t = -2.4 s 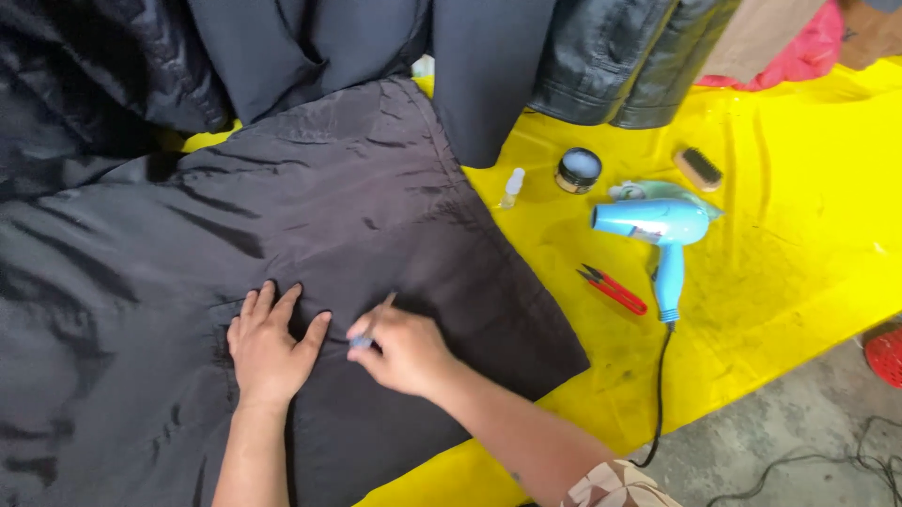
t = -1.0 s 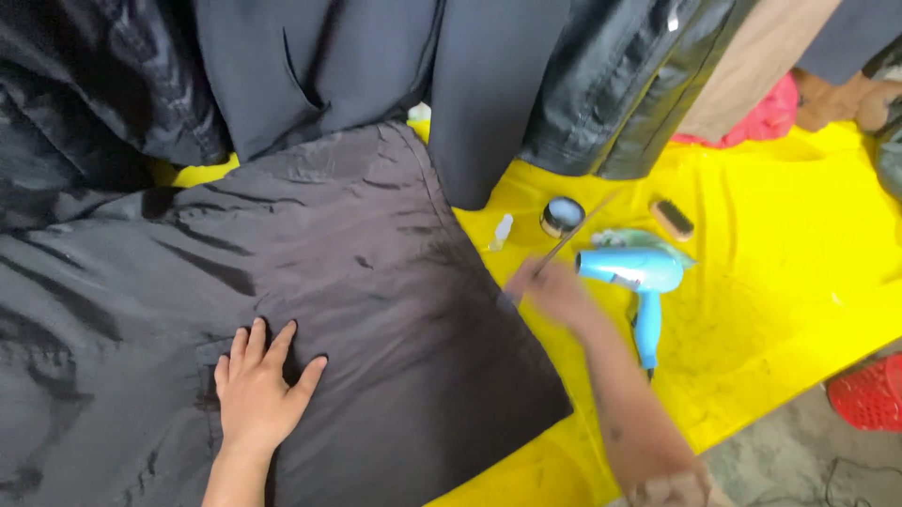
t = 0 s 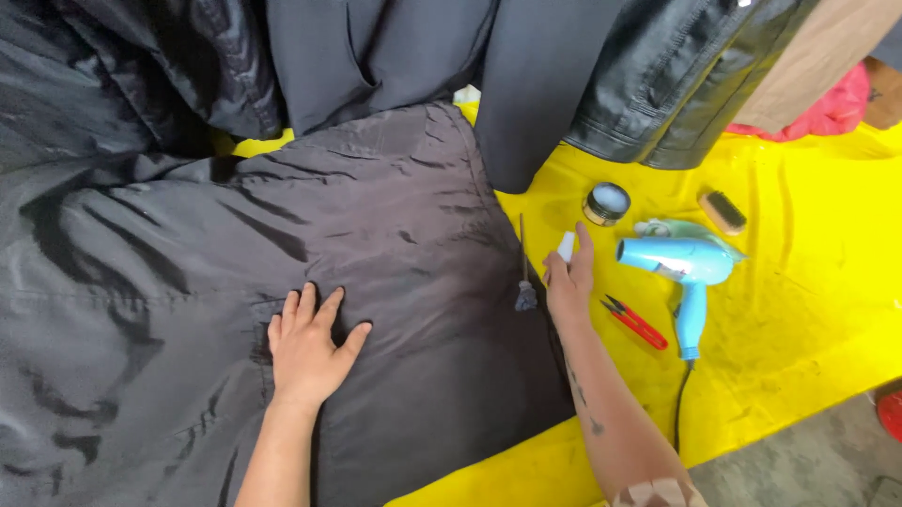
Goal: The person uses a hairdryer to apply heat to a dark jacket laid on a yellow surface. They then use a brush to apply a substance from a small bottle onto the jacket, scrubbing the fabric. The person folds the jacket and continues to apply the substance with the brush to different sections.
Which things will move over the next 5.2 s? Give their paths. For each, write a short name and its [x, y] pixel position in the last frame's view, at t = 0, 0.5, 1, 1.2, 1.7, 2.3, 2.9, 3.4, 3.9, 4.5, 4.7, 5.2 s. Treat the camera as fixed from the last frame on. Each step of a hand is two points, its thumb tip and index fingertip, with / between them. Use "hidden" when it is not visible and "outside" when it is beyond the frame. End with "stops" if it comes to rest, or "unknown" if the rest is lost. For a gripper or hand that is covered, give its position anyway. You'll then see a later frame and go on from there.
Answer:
small clear spray bottle with white top: [565, 249] [518, 364] [530, 358] [559, 367] [582, 391] [607, 388] [565, 364] [568, 331] [542, 315] [550, 300] [532, 263] [381, 271]
left hand: [366, 324]/[339, 292] [358, 332]/[331, 294] [478, 355]/[456, 309] [482, 361]/[462, 317] [507, 410]/[494, 355] outside/[547, 445] [462, 383]/[435, 331] [455, 382]/[427, 332] [454, 386]/[429, 331] [402, 355]/[365, 317] [318, 335]/[276, 316] [286, 333]/[272, 313]
right hand: [558, 253]/[583, 223] [507, 369]/[504, 336] [521, 360]/[516, 324] [548, 366]/[543, 341] [572, 390]/[568, 362] [591, 384]/[595, 357] [557, 369]/[551, 335] [562, 333]/[559, 309] [539, 320]/[535, 297] [542, 301]/[539, 280] [525, 265]/[524, 244] [377, 288]/[373, 237]

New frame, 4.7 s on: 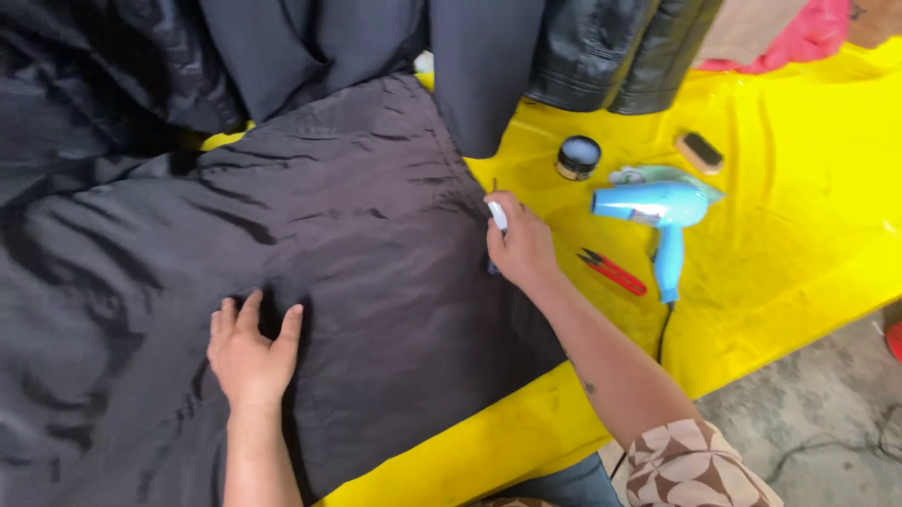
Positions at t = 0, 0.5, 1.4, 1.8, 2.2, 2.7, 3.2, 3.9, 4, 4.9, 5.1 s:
wooden stick brush with blue-grey cloth tip: [492, 262] [492, 262] [492, 262] [492, 262] [492, 262] [492, 262] [483, 233] [480, 219] [450, 233] [375, 278] [469, 220]
small clear spray bottle with white top: [499, 218] [346, 241] [602, 232] [610, 225] [616, 231] [581, 251] stops
left hand: [298, 310]/[257, 296] [269, 312]/[253, 295] [284, 311]/[253, 296] [281, 315]/[248, 296] [285, 314]/[252, 296] [300, 319]/[264, 297] [343, 326]/[308, 291] [343, 327]/[307, 291] [342, 328]/[306, 292] [328, 329]/[292, 298] [329, 327]/[293, 297]
right hand: [492, 220]/[488, 199] [342, 255]/[333, 207] [586, 235]/[605, 241] [594, 230]/[622, 212] [597, 254]/[637, 213] [536, 262]/[540, 250] [483, 255]/[492, 264] [463, 252]/[472, 247] [415, 270]/[425, 260] [372, 313]/[379, 303] [453, 251]/[468, 248]

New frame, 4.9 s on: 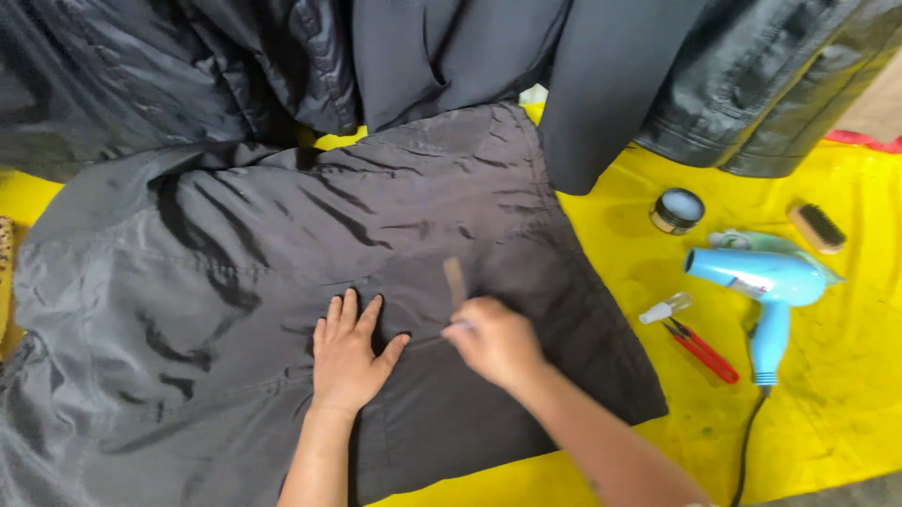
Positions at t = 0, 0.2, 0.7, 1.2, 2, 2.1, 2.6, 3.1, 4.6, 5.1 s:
wooden stick brush with blue-grey cloth tip: [458, 296] [559, 256] [497, 282] [444, 290] [520, 230] [494, 244] [505, 222] [442, 232] [432, 267] [411, 290]
left hand: [408, 337]/[379, 300] [409, 335]/[380, 299] [408, 341]/[379, 301] [405, 340]/[380, 300] [402, 342]/[375, 301] [396, 340]/[375, 300] [382, 338]/[371, 301] [383, 335]/[371, 299] [350, 294]/[345, 268] [350, 293]/[342, 268]
right hand: [450, 329]/[458, 321] [536, 284]/[552, 283] [473, 307]/[484, 299] [436, 318]/[439, 304] [489, 265]/[499, 254] [448, 280]/[457, 269] [462, 253]/[473, 247] [393, 268]/[397, 255] [372, 293]/[373, 283] [372, 346]/[370, 332]

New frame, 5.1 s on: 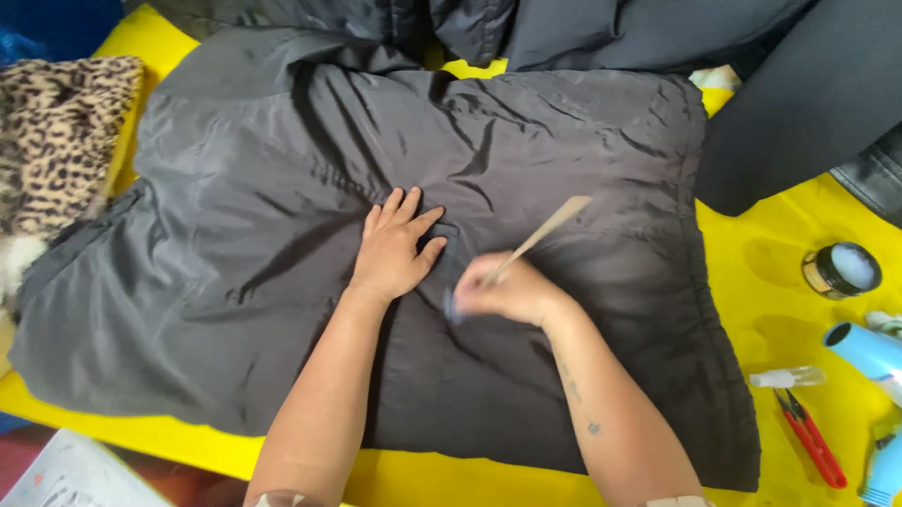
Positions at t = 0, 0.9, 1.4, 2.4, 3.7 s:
wooden stick brush with blue-grey cloth tip: [510, 261] [527, 313] [513, 320] [509, 331] [522, 322]
right hand: [453, 306]/[454, 290] [456, 356]/[459, 338] [447, 369]/[447, 349] [453, 369]/[455, 358] [466, 318]/[470, 307]

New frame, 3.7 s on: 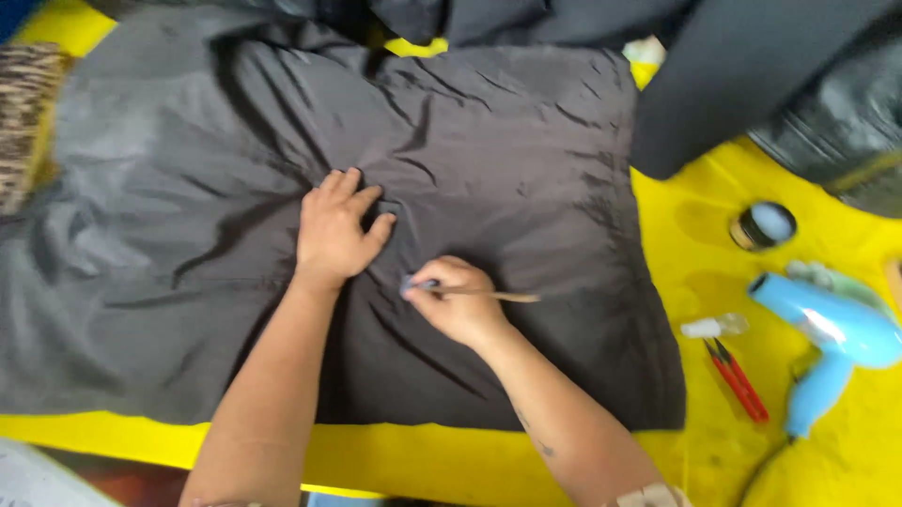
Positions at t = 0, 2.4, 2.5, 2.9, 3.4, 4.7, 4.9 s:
wooden stick brush with blue-grey cloth tip: [465, 292] [501, 338] [491, 341] [513, 331] [588, 341] [513, 297] [609, 267]
right hand: [410, 291]/[414, 280] [434, 333]/[434, 330] [439, 330]/[441, 324] [455, 342]/[458, 334] [534, 322]/[533, 310] [502, 299]/[509, 293] [569, 273]/[576, 277]

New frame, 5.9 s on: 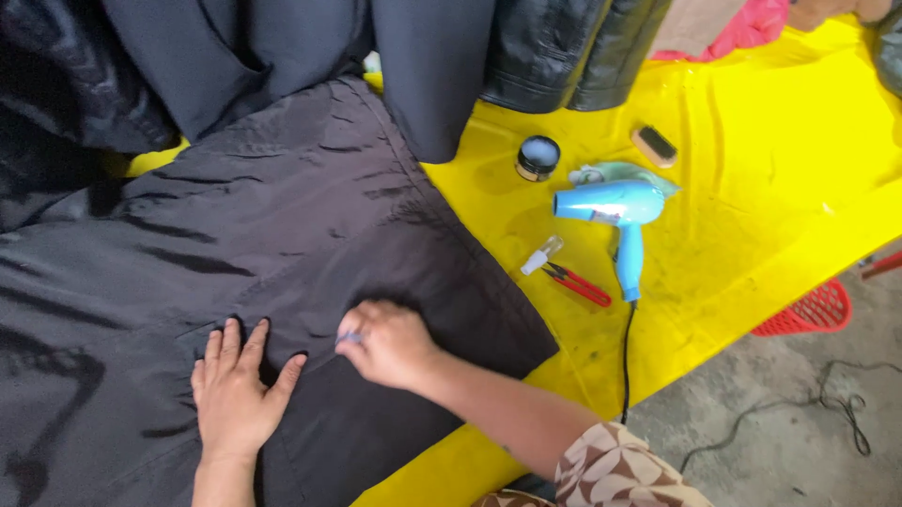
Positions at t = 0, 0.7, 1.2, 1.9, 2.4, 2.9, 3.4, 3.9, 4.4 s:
wooden stick brush with blue-grey cloth tip: [352, 335] [386, 280] [335, 324] [387, 267] [390, 264] [355, 262] [364, 246] [355, 265] [334, 291]
left hand: [300, 356]/[263, 321] [300, 354]/[260, 319] [300, 361]/[262, 325] [272, 358]/[254, 330] stops
right hand: [342, 341]/[352, 334] [380, 299]/[380, 294] [333, 328]/[338, 320] [364, 290]/[369, 281] [353, 288]/[362, 276] [324, 280]/[333, 274] [326, 271]/[334, 267] [313, 288]/[323, 280] [296, 316]/[305, 304]

